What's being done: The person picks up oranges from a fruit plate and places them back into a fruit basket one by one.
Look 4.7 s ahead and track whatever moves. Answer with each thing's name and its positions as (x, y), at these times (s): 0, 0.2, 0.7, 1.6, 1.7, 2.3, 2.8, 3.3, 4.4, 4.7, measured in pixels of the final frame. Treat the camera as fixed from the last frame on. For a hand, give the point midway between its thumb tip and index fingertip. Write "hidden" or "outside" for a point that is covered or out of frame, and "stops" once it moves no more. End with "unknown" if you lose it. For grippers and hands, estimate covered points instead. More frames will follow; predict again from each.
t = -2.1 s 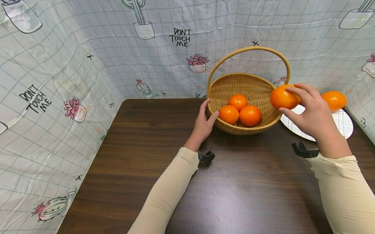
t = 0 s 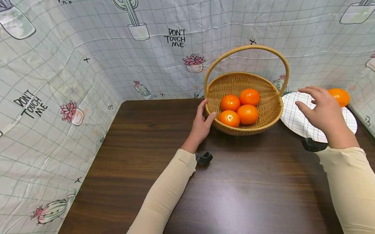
orange: (337, 98) (337, 98) (337, 98) (333, 97) (334, 97) (333, 97) (332, 98) (331, 98) (322, 98) (320, 97)
right hand: (298, 96) (301, 94) (310, 92) (323, 93) (325, 93) (328, 95) (327, 97) (327, 99) (318, 98) (315, 96)

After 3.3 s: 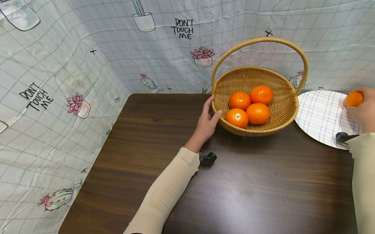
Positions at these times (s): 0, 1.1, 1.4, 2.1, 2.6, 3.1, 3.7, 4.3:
orange: (358, 99) (347, 99) (345, 98) (333, 99) (325, 99) (312, 99) (291, 101) (276, 110)
right hand: (352, 99) (342, 99) (339, 97) (329, 98) (322, 99) (308, 99) (290, 100) (290, 101)

